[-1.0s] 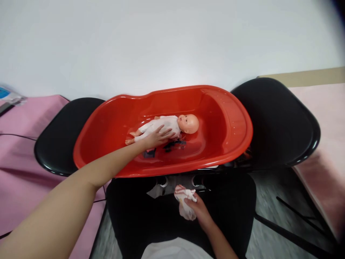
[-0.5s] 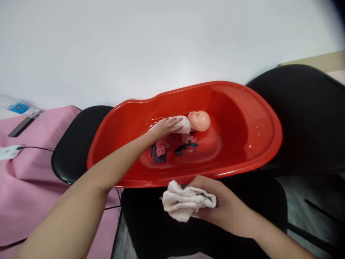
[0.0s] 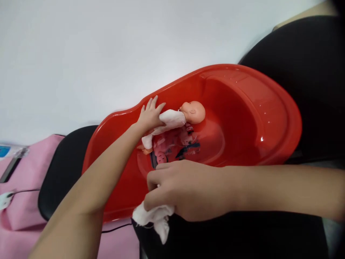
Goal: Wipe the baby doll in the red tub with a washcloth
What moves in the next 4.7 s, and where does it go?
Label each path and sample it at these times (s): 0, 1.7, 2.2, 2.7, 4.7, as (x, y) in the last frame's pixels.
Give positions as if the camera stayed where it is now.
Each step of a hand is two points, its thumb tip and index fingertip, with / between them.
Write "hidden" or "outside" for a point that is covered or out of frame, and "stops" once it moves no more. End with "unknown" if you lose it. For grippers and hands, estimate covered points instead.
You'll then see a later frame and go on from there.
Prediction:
pale pink washcloth: (154, 217) hidden (175, 121) (167, 112) (173, 128)
left hand: (165, 126)/(165, 104) (165, 118)/(165, 108) (169, 116)/(167, 104) unknown

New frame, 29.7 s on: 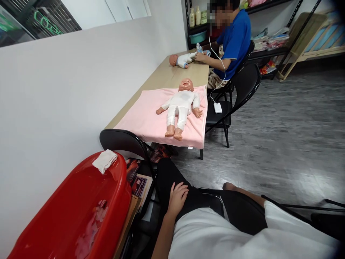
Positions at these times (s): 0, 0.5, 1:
left hand: (185, 192)/(190, 192) (179, 178)/(182, 175) (178, 132)/(175, 126)

